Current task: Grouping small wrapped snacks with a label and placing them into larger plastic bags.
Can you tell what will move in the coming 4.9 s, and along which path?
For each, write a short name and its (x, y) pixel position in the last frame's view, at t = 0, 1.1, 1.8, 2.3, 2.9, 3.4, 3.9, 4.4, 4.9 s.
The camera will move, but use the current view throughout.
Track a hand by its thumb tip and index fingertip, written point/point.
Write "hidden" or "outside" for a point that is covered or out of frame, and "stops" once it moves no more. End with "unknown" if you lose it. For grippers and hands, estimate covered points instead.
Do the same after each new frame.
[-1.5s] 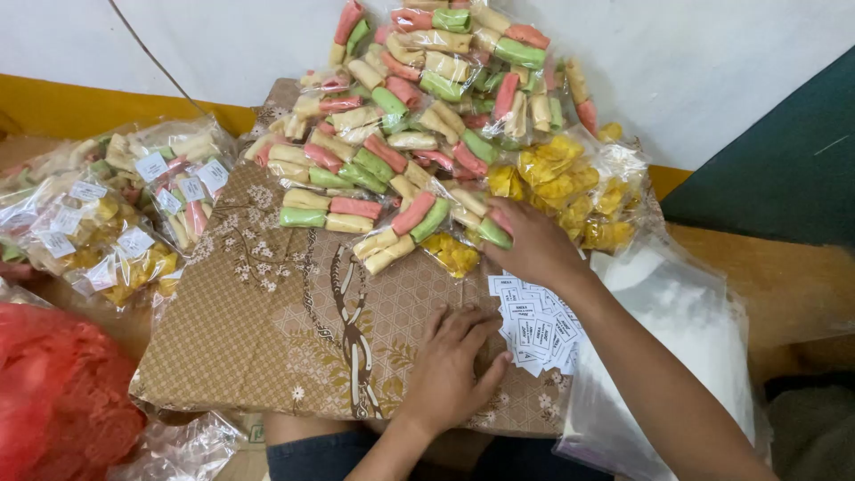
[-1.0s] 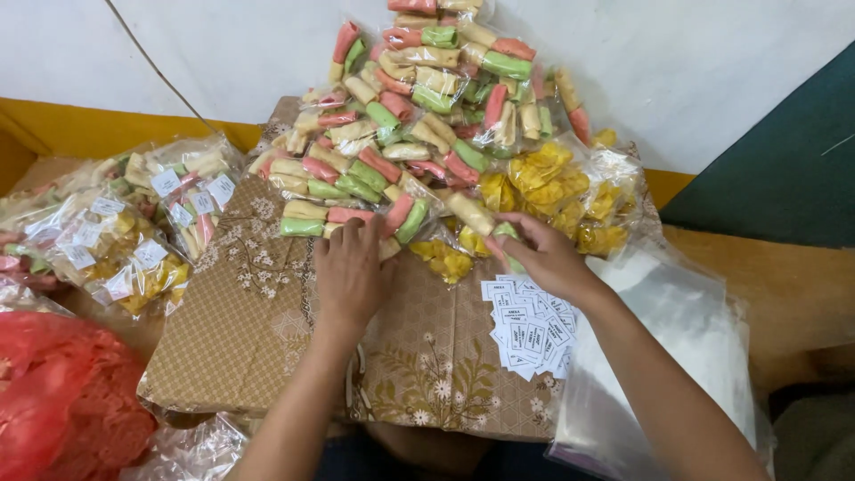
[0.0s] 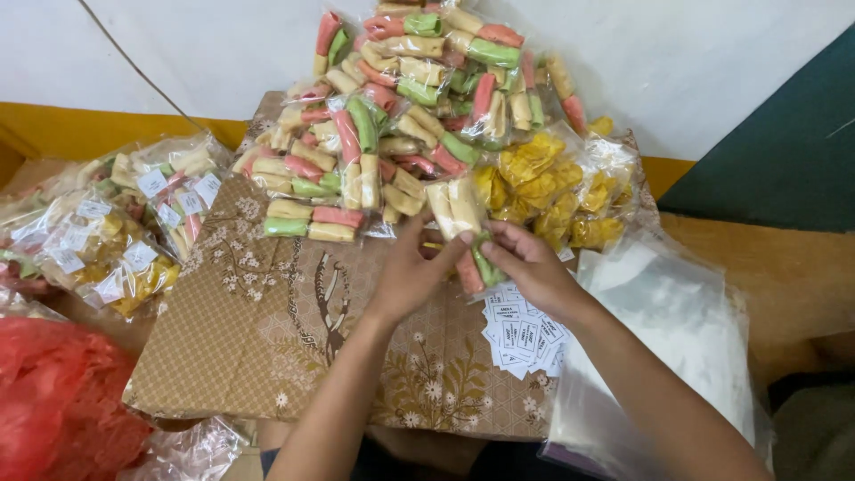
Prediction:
clear packet of pink, green and cream snack rolls: (464, 235) (422, 241) (485, 364) (476, 330) (470, 326) (475, 328) (479, 323) (478, 324) (431, 315)
left hand: (472, 234)/(450, 213) (437, 236)/(435, 241) (496, 369)/(503, 349) (494, 350)/(494, 307) (486, 346)/(484, 301) (494, 350)/(491, 305) (495, 348)/(492, 301) (493, 347)/(493, 308) (432, 300)/(444, 281)
right hand: (485, 249)/(476, 228) (517, 274)/(522, 239) (539, 275)/(544, 265) (524, 300)/(515, 287) (514, 302)/(499, 280) (523, 307)/(512, 281) (514, 298)/(504, 282) (511, 296)/(489, 284) (547, 325)/(540, 300)

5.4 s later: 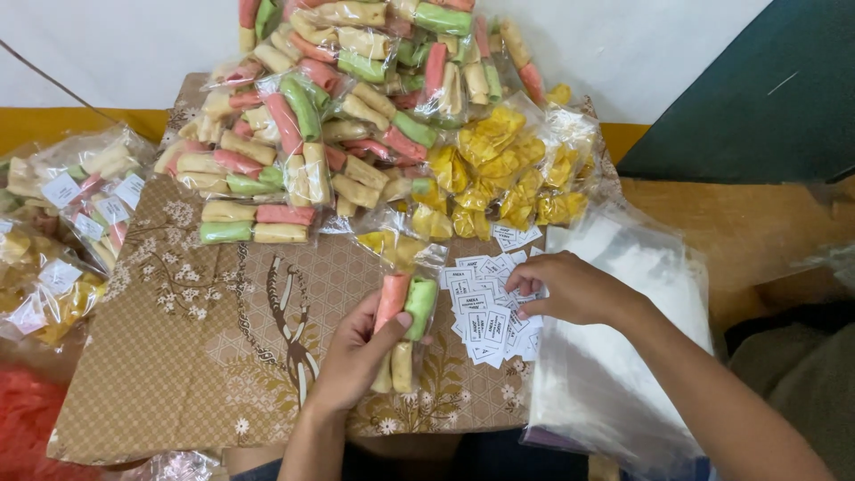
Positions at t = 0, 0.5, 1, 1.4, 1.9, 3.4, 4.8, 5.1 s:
clear packet of pink, green and cream snack rolls: (402, 327) (404, 332) (412, 343) (414, 335) (409, 332) (417, 319) (418, 348) (379, 368)
small white printed paper label: hidden (539, 268) (450, 229) (438, 269) (419, 294) (408, 293) (398, 310) (350, 336)
left hand: (408, 318)/(417, 287) (404, 325)/(415, 295) (414, 344)/(424, 308) (412, 336)/(423, 303) (412, 327)/(419, 288) (376, 268)/(385, 252) (371, 300)/(373, 287) (329, 337)/(332, 324)
right hand: (517, 317)/(511, 296) (547, 266)/(555, 260) (468, 227)/(460, 212) (448, 281)/(450, 251) (427, 277)/(417, 251) (428, 275)/(423, 242) (408, 278)/(402, 267) (352, 302)/(344, 278)

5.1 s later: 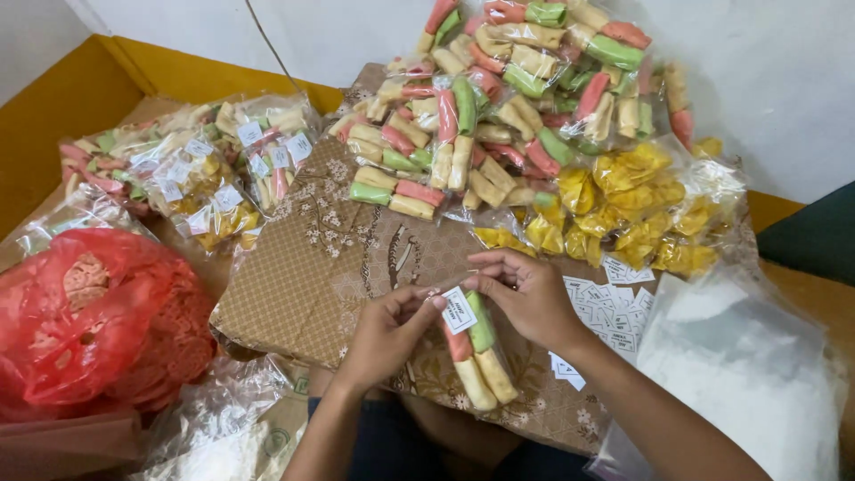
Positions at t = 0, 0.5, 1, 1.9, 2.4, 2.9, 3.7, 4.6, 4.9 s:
clear packet of pink, green and cream snack rolls: (473, 347) (420, 325) (392, 307) stops
clear packet of pink, green and cream snack rolls: (454, 135) (454, 135) (454, 135) (547, 307) (529, 323) (545, 289) (525, 269) (530, 285) (529, 310)
small white printed paper label: (457, 310) (381, 307) (346, 295) stops
left hand: (444, 303)/(445, 294) (362, 309)/(360, 318) (379, 318)/(369, 302) (559, 311)/(568, 291) (528, 313)/(540, 303) (548, 296)/(556, 270) (516, 253)/(527, 248) (538, 297)/(553, 286) (544, 329)/(545, 303)
right hand: (471, 280)/(469, 258) (541, 260)/(541, 248) (467, 183)/(482, 171) (606, 293)/(600, 272) (614, 280)/(610, 273) (605, 258)/(595, 233) (564, 286)/(562, 269) (666, 267)/(663, 243) (622, 279)/(620, 240)

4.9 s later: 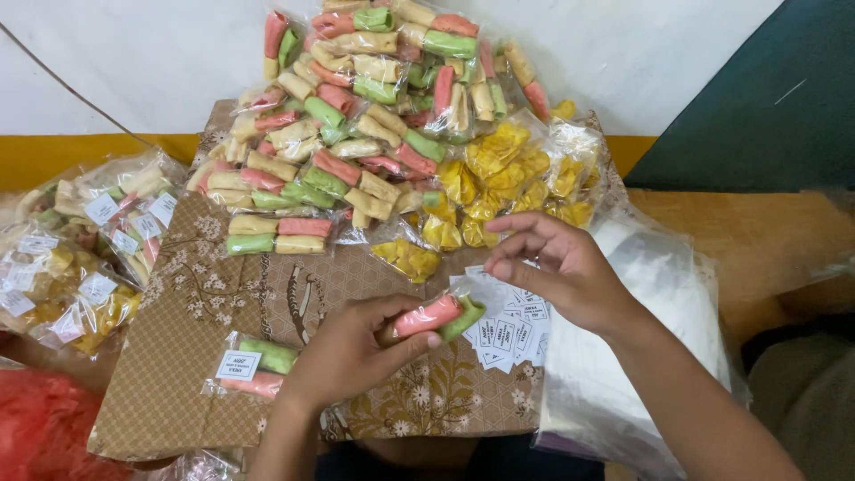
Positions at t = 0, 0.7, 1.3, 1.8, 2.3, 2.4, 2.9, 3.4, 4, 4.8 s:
clear packet of pink, green and cream snack rolls: (430, 321) (412, 317) (414, 327) (415, 328) (411, 334) (411, 335) (415, 342) (430, 323) (423, 326) (431, 338)
small white printed paper label: hidden hidden hidden hidden hidden hidden hidden hidden (506, 303) (499, 261)
left hand: (437, 343)/(436, 313) (419, 318)/(424, 298) (419, 325)/(422, 313) (429, 332)/(427, 312) (424, 329)/(425, 319) (419, 332)/(420, 319) (418, 346)/(425, 325) (436, 316)/(441, 308) (428, 326)/(424, 291) (436, 340)/(443, 309)
right hand: (495, 270)/(486, 231) (483, 274)/(482, 188) (489, 277)/(504, 177) (481, 312)/(467, 290) (488, 324)/(472, 284) (484, 311)/(476, 275) (482, 296)/(470, 285) (505, 277)/(501, 272) (513, 305)/(509, 303) (518, 253)/(512, 256)

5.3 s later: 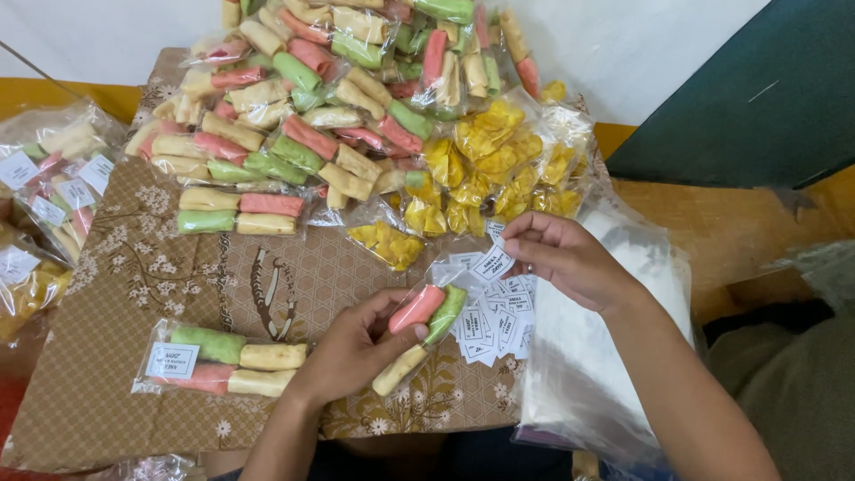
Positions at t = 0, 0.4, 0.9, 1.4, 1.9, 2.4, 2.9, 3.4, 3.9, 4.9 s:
clear packet of pink, green and cream snack rolls: (418, 333) (418, 335) (419, 336) (419, 341) (420, 343) (421, 346) (384, 206) (363, 176) (342, 183) (346, 187)
small white printed paper label: (494, 262) (491, 249) (490, 253) (493, 263) (496, 247) (488, 280) (476, 192) (458, 172) (419, 175) (389, 178)
left hand: (423, 333)/(428, 304) (424, 333)/(428, 304) (423, 336)/(427, 301) (421, 342)/(428, 300) (419, 347)/(432, 302) (421, 352)/(432, 307) (218, 253)/(319, 192) (338, 179)/(337, 171) (352, 176)/(333, 168) (380, 191)/(357, 179)
right hand: (510, 250)/(503, 240) (512, 240)/(502, 231) (515, 245)/(496, 235) (512, 246)/(504, 243) (516, 245)/(510, 230) (513, 267)/(499, 264) (488, 192)/(494, 183) (465, 185)/(477, 160) (439, 178)/(438, 164) (423, 188)/(420, 167)

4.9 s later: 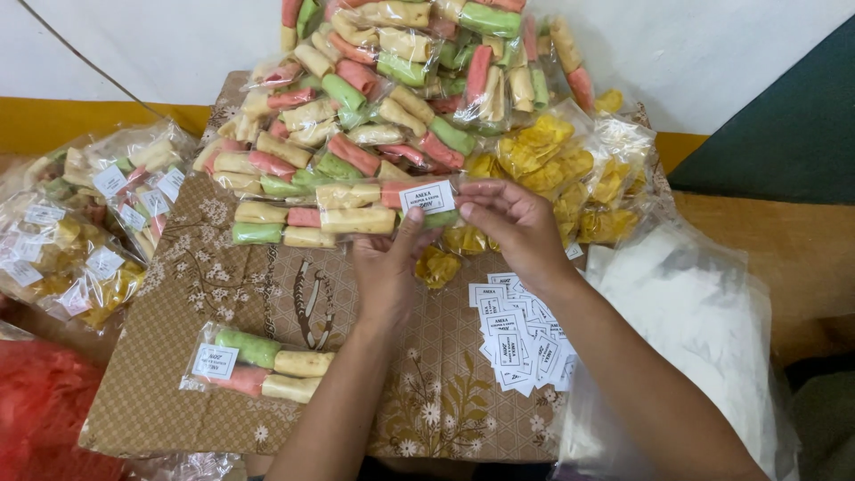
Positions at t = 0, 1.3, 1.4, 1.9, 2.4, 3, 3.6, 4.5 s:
clear packet of pink, green and cream snack rolls: (385, 207) (379, 209) (378, 209) (418, 199) (502, 252) (453, 265) (445, 263) (443, 269)
small white printed paper label: (427, 199) (420, 206) (417, 205) (459, 186) (512, 251) (454, 254) (446, 252) (445, 268)
left hand: (418, 212)/(397, 198) (413, 218)/(397, 204) (411, 215)/(397, 199) (381, 209)/(399, 188) (457, 252)/(470, 219) (419, 217)/(426, 201) (421, 213)/(407, 196) (411, 218)/(411, 214)
right hand: (461, 211)/(459, 189) (505, 182)/(511, 169) (506, 176)/(518, 153) (512, 171)/(540, 131) (504, 191)/(533, 126) (464, 211)/(469, 171) (467, 210)/(459, 188) (471, 206)/(463, 200)

